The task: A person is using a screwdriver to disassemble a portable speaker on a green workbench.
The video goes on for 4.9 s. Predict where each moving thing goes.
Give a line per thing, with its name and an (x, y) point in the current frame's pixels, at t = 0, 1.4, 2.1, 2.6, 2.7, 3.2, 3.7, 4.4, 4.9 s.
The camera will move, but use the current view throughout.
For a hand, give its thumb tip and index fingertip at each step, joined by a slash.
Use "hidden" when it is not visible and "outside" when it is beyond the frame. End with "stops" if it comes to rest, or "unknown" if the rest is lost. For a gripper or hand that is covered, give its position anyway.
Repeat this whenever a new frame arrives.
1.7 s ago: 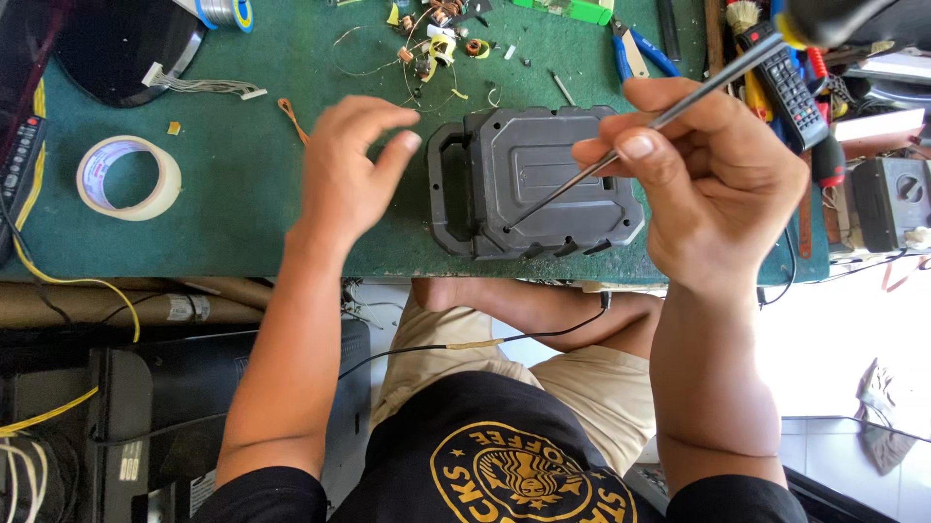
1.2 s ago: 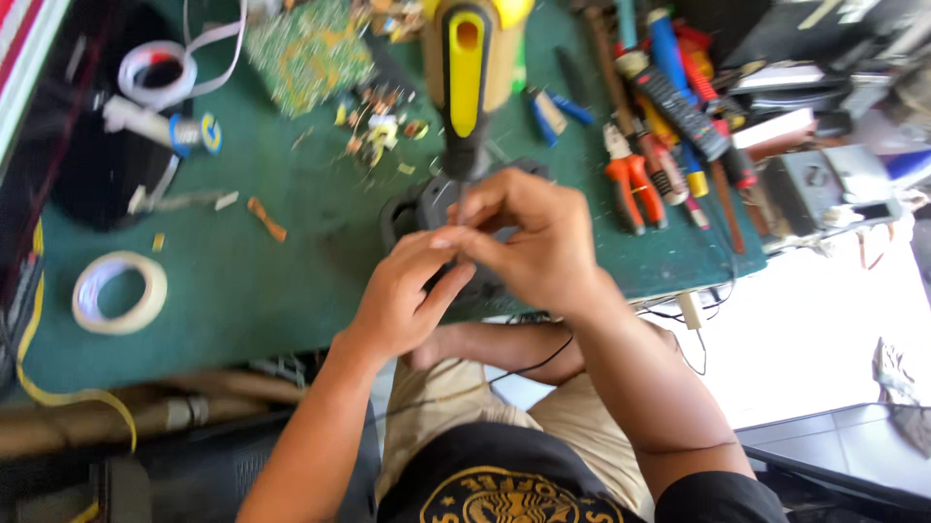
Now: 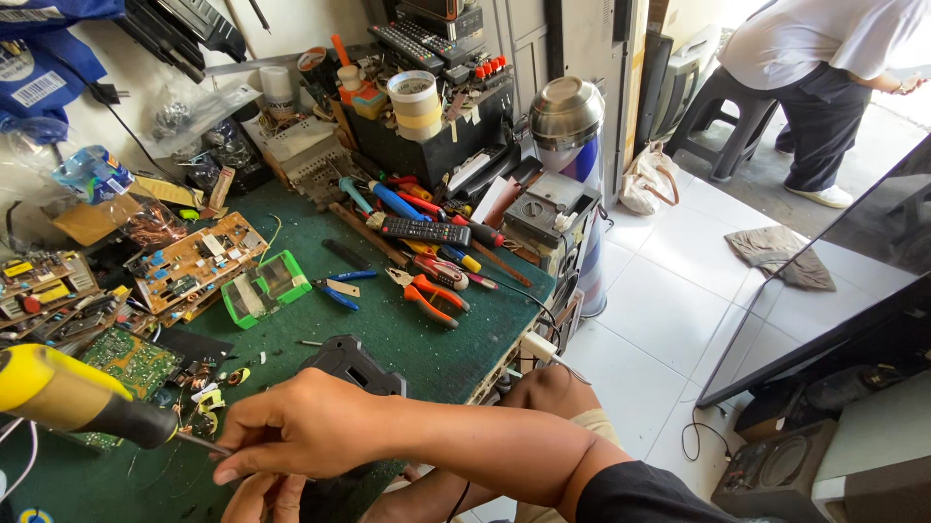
yellow and black screwdriver: (153, 427) (142, 424) (67, 356) (141, 404) (135, 396) (152, 411) (180, 394) (167, 402) (177, 392)
left hand: (295, 471)/(295, 469) (286, 465)/(279, 447) (280, 445)/(282, 438) (273, 434)/(289, 422) (274, 427)/(274, 428) (274, 445)/(261, 421) (283, 437)/(269, 426) (335, 460)/(317, 428) (333, 461)/(309, 431)
right hand: (229, 479)/(230, 462) (211, 461)/(201, 453) outside outside (81, 354)/(75, 401) (212, 452)/(176, 440) (215, 472)/(203, 446) (217, 455)/(191, 429) (219, 456)/(215, 428)

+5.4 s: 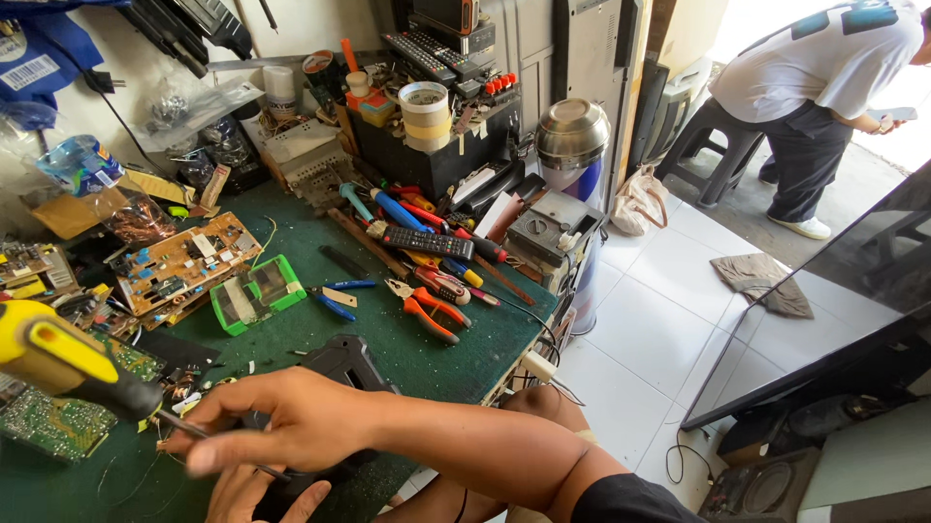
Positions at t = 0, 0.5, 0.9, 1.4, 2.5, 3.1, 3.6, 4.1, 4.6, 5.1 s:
yellow and black screwdriver: (140, 401) (150, 408) (127, 399) (142, 410) (230, 342) (315, 323) (295, 339) (269, 326) (284, 366) (257, 351)
left hand: (319, 484)/(295, 452) (319, 482)/(294, 448) (319, 485)/(292, 451) (323, 478)/(303, 451) (300, 476)/(293, 459) (202, 522)/(199, 519) (251, 481)/(251, 465) (334, 434)/(331, 427) (332, 450)/(343, 441) (323, 449)/(328, 429)
right hand: (207, 462)/(173, 444) (214, 463)/(178, 437) (205, 465)/(164, 438) (212, 459)/(180, 439) (216, 407)/(210, 391) (295, 372)/(293, 354) (287, 426)/(312, 391) (281, 416)/(292, 394) (289, 444)/(311, 419) (283, 417)/(292, 409)

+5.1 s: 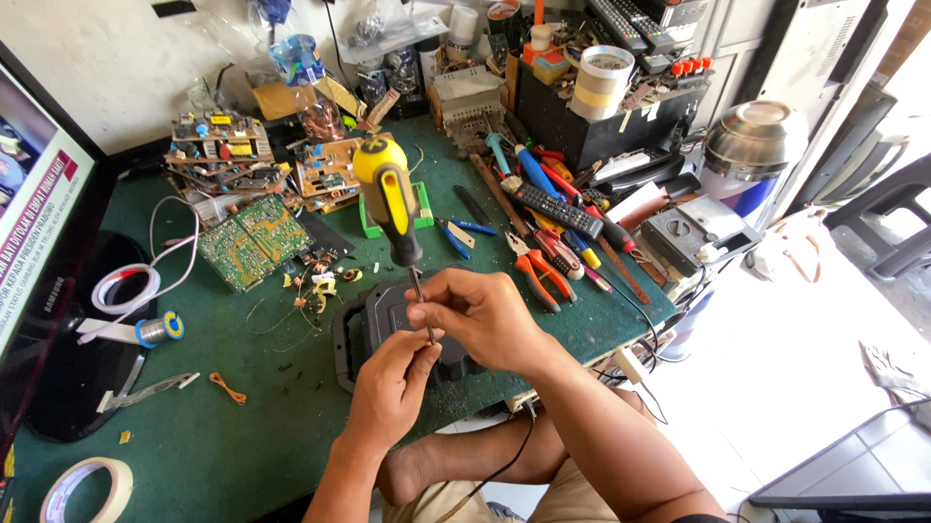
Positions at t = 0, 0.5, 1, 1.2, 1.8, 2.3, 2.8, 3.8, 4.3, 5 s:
yellow and black screwdriver: (407, 250) (413, 281) (411, 251) (411, 259) (401, 267) (400, 268) (415, 263) (420, 268) (431, 265) (421, 260)
left hand: (432, 352)/(438, 339) (440, 362)/(438, 360) (438, 356)/(441, 339) (440, 355)/(440, 346) (440, 358)/(429, 356) (439, 343)/(418, 361) (449, 342)/(436, 345) (450, 380)/(447, 349) stops
right hand: (417, 311)/(423, 308) (421, 331)/(422, 319) (421, 313)/(407, 304) (420, 321)/(414, 315) (405, 328)/(430, 314) (412, 344)/(409, 320) (411, 331)/(416, 314) (413, 323)/(413, 309) (411, 324)/(426, 314) (413, 318)/(408, 300)

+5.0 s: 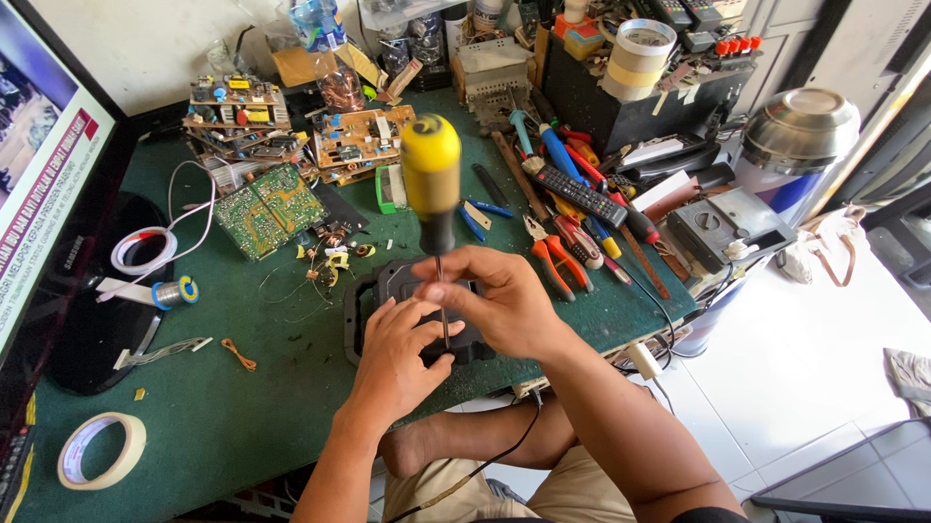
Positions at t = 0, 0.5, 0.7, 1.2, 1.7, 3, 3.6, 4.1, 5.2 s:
yellow and black screwdriver: (436, 237) (449, 233) (445, 230) (457, 240) (447, 227) (455, 228) (570, 207) (536, 217) (524, 222)
left hand: (451, 358)/(458, 331) (450, 360)/(451, 339) (449, 354)/(452, 335) (441, 353)/(451, 335) (441, 355)/(451, 334) (442, 356)/(449, 335) (379, 328)/(383, 326) (424, 329)/(429, 315) (440, 298)/(430, 288)
right hand: (424, 296)/(420, 277) (415, 301)/(413, 279) (423, 285)/(417, 262) (427, 299)/(443, 286) (430, 295)/(432, 269) (423, 291)/(428, 286) (538, 224)/(546, 206) (506, 234)/(509, 223) (500, 267)/(493, 253)

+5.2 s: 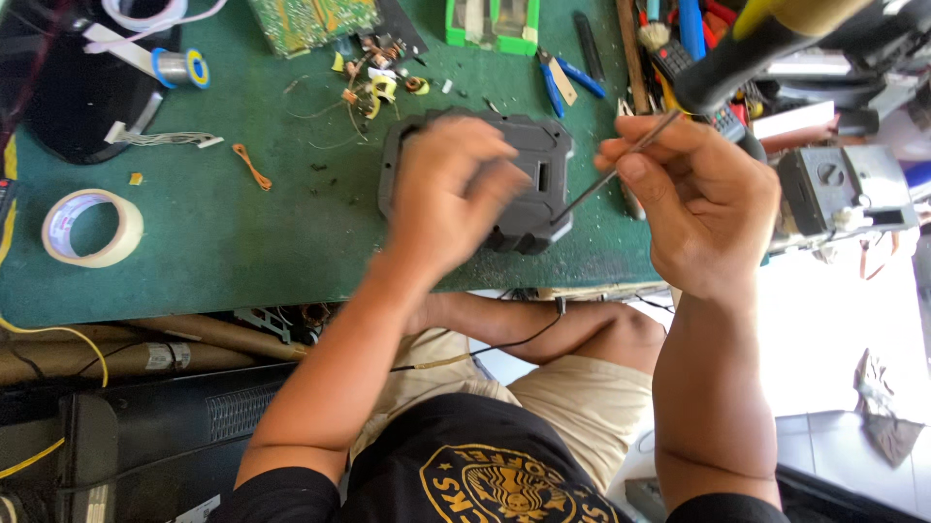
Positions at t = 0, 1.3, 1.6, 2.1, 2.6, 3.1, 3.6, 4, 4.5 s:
yellow and black screwdriver: (695, 96) (766, 286) (774, 291) (683, 277) (656, 278) (692, 284) (698, 283) (696, 281) (683, 281)
dark gray portable speaker: (487, 182) (531, 149) (467, 100) (385, 123) (350, 124) (349, 105) (361, 109) (363, 104) (384, 111)
left hand: (526, 170)/(514, 153) (496, 197)/(485, 200) (437, 156)/(385, 120) (316, 124)/(284, 116) (264, 148)/(218, 122) (249, 151)/(213, 136) (262, 142)/(227, 120) (271, 129)/(230, 116) (296, 122)/(254, 103)
right hand: (630, 151)/(627, 129) (724, 264)/(726, 244) (736, 267)/(733, 252) (715, 278)/(712, 262) (674, 273)/(673, 263) (675, 268)/(671, 261) (671, 271)/(672, 259) (673, 268)/(672, 257) (669, 270)/(666, 261)

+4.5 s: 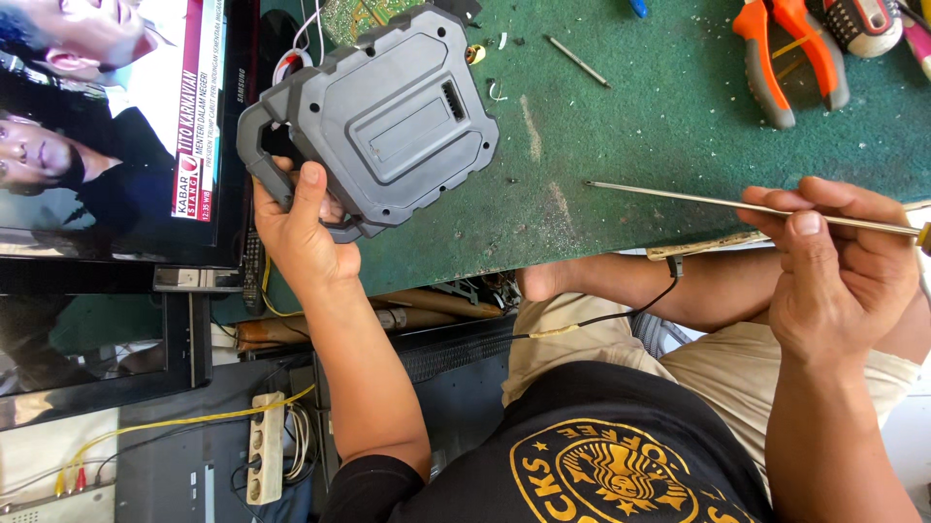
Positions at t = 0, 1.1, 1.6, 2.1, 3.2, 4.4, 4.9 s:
yellow and black screwdriver: (844, 221) outside outside (927, 181) (579, 157) (391, 138) (165, 253)
dark gray portable speaker: (378, 128) (521, 93) (601, 124) (603, 135) (546, 152) (273, 240) (211, 323)
left hand: (312, 168)/(290, 161) (413, 138)/(438, 167) (514, 199)/(544, 193) (496, 184)/(493, 163) (528, 220)/(539, 199) (475, 222)/(496, 206) (542, 233)/(517, 205)
right hand: (808, 208)/(814, 192) outside outside outside (528, 165)/(530, 150) (278, 302)/(244, 98) outside

